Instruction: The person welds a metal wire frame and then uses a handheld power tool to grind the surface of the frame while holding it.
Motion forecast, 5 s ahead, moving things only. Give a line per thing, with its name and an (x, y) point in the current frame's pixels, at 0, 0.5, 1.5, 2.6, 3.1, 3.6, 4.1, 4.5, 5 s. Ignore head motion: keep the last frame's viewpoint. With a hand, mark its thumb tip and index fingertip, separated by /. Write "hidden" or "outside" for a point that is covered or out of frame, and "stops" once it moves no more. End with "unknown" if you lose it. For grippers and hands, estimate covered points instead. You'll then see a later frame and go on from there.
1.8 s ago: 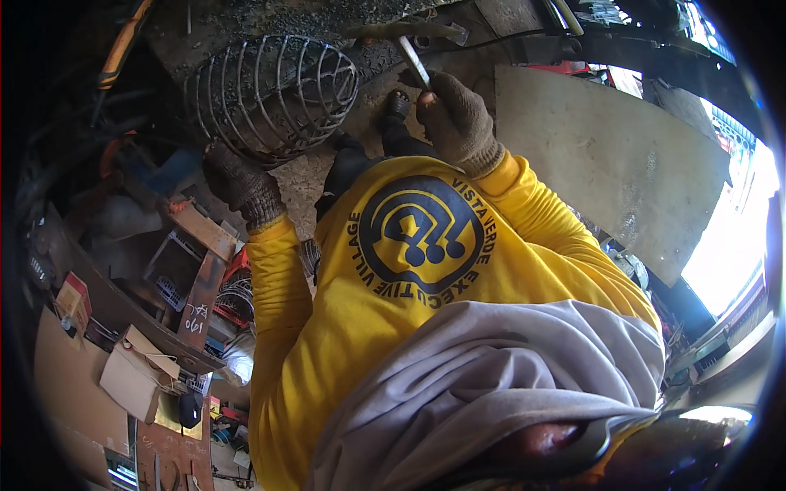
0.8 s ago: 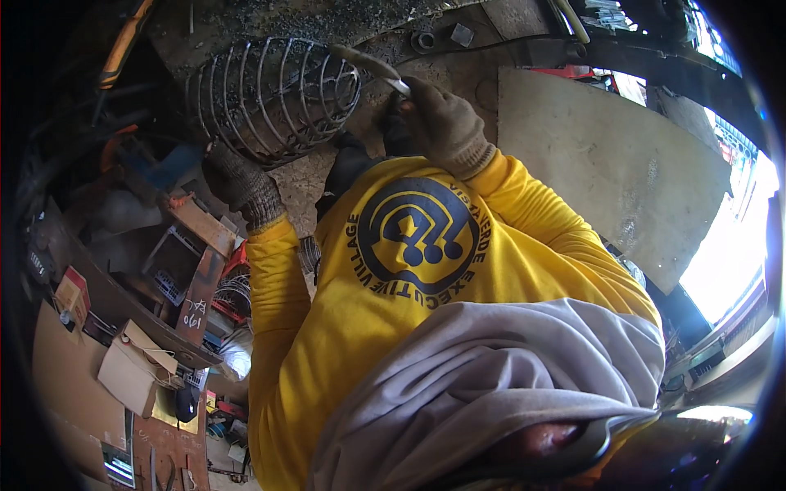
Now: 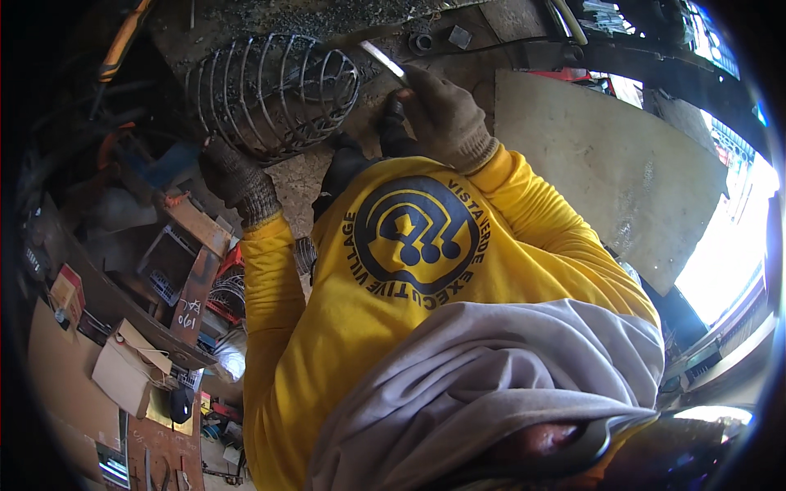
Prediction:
metal chipping hammer: (370, 48) (384, 47) (402, 54) (420, 22) (390, 41) (418, 66) (412, 79) (394, 64) (420, 54)
right hand: (405, 98)/(407, 77) (409, 93)/(413, 69) (412, 95)/(412, 64) (435, 80)/(434, 54) (426, 93)/(422, 61) (426, 100)/(429, 68) (420, 99)/(422, 68) (413, 106)/(419, 75) (420, 103)/(426, 79)

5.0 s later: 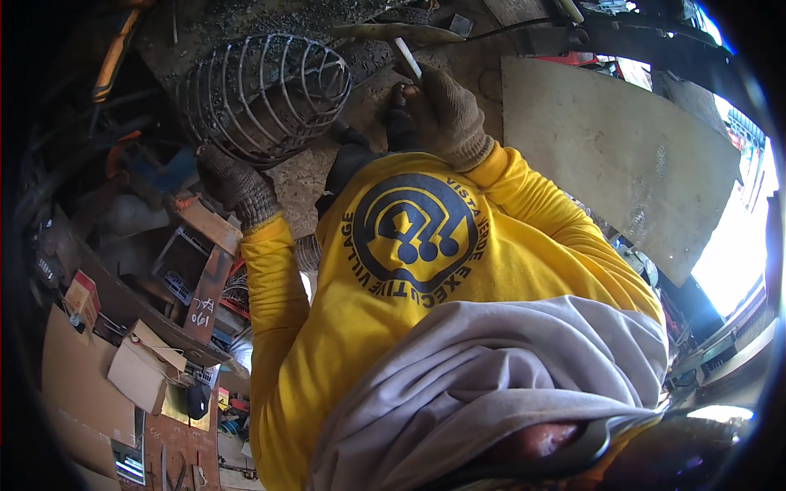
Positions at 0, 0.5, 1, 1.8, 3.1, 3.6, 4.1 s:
oval metal wire cage frame: (264, 97) (258, 95) (258, 98) (255, 99) (248, 107) (248, 111) (238, 124)
metal chipping hammer: (402, 45) (396, 61) (386, 62) (417, 21) (345, 42) (401, 14) (427, 7)
left hand: (208, 149)/(209, 142) (208, 145)/(210, 138) (214, 149)/(206, 143) (199, 150)/(207, 134) (202, 156)/(202, 147) (197, 161)/(201, 141) (177, 183)/(190, 149)
right hand: (406, 96)/(411, 71) (402, 96)/(407, 67) (398, 95)/(401, 68) (414, 78)/(414, 59) (372, 96)/(375, 73) (403, 65)/(405, 49) (430, 54)/(429, 44)

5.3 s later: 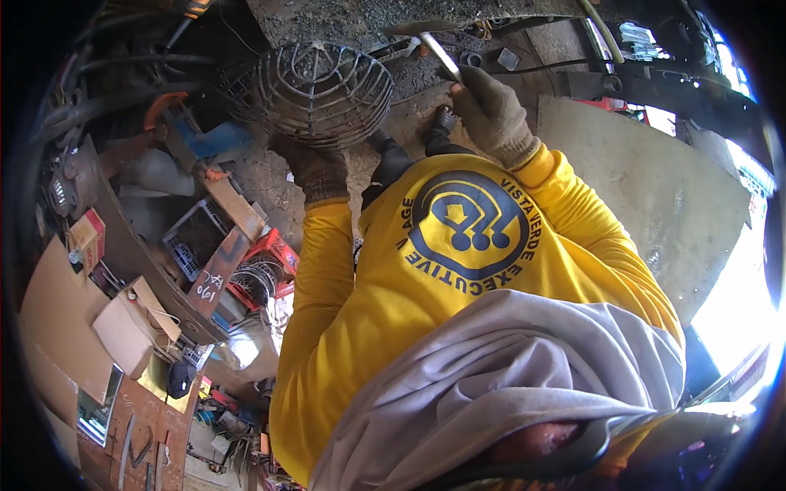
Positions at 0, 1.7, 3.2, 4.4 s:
metal chipping hammer: (429, 39) (381, 64) (383, 52) (404, 55)
left hand: (268, 132)/(286, 101) (289, 138)/(293, 115) (281, 138)/(292, 113) (288, 137)/(291, 118)
right hand: (455, 90)/(454, 75) (418, 99)/(413, 65) (421, 91)/(423, 68) (433, 95)/(430, 66)

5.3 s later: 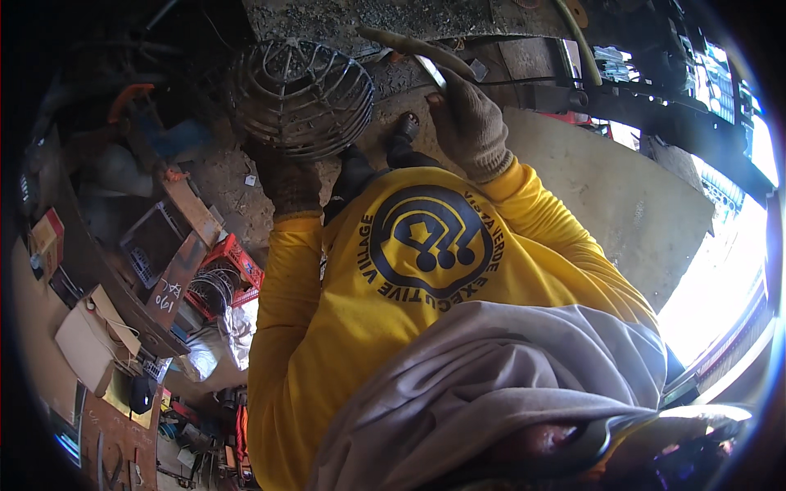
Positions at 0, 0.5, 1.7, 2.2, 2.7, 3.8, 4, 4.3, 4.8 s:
oval metal wire cage frame: (301, 97) (302, 99) (302, 97) (308, 94) (308, 94) (310, 93) (311, 91) stops
metal chipping hammer: (422, 60) (398, 77) (414, 74) (426, 70) (395, 66) (406, 81) (435, 71) (439, 73) (400, 72)
left hand: (266, 136)/(260, 115) (251, 139)/(263, 118) (251, 140)/(263, 122) (256, 135)/(273, 113) (258, 134)/(277, 110) (256, 132)/(285, 103) (258, 128)/(292, 97) (258, 118)/(303, 90) (261, 125)/(297, 97)
right hand: (431, 98)/(436, 66) (425, 112)/(422, 83) (424, 105)/(425, 76) (426, 105)/(427, 79) (422, 103)/(424, 79) (421, 107)/(424, 79) (431, 105)/(437, 78) (439, 104)/(442, 79) (431, 106)/(433, 80)

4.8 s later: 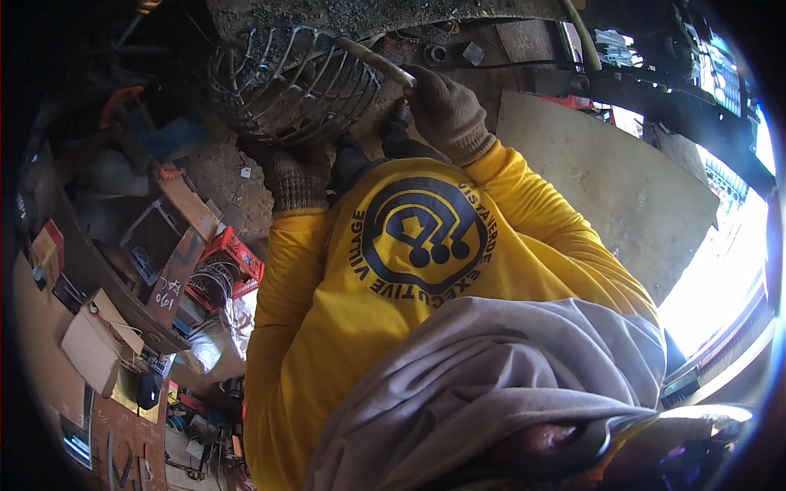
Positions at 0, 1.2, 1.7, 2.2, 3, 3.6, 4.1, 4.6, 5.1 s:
metal chipping hammer: (379, 63) (430, 54) (411, 73) (423, 67) (406, 60) (410, 65) (408, 51) (371, 57) (389, 65)
left hand: (241, 126)/(278, 94) (233, 142)/(266, 92) (237, 133)/(271, 95) (235, 133)/(277, 94) (240, 150)/(287, 115) (249, 160)/(276, 125) (250, 152)/(278, 125) (250, 150)/(283, 129) (251, 151)/(279, 124)

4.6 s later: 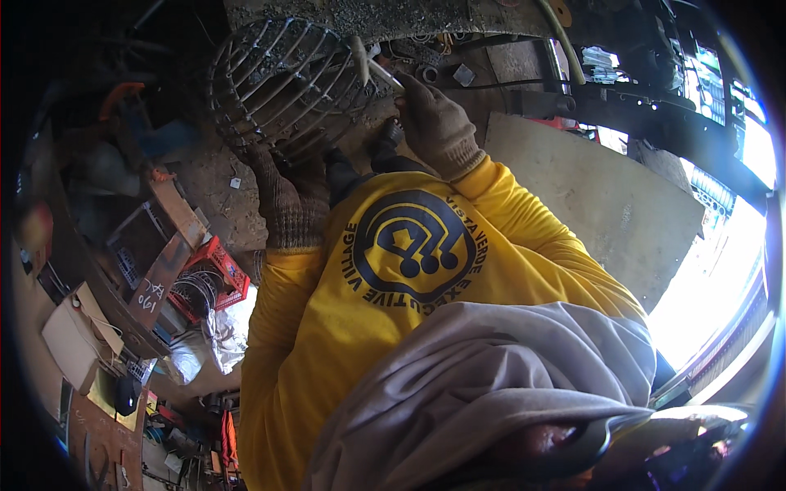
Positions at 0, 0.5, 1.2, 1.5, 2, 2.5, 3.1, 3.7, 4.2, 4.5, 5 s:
metal chipping hammer: (370, 65) (387, 71) (402, 67) (399, 56) (365, 52) (386, 46) (387, 28) (364, 53) (397, 68) (376, 60) (404, 56)
right hand: (403, 104)/(408, 72) (406, 109)/(410, 72) (403, 102)/(406, 67) (405, 97)/(408, 63) (399, 91)/(401, 62) (399, 91)/(400, 64) (401, 82)/(401, 63) (395, 90)/(397, 64) (412, 105)/(414, 79) (407, 101)/(409, 80) (409, 96)/(407, 82)

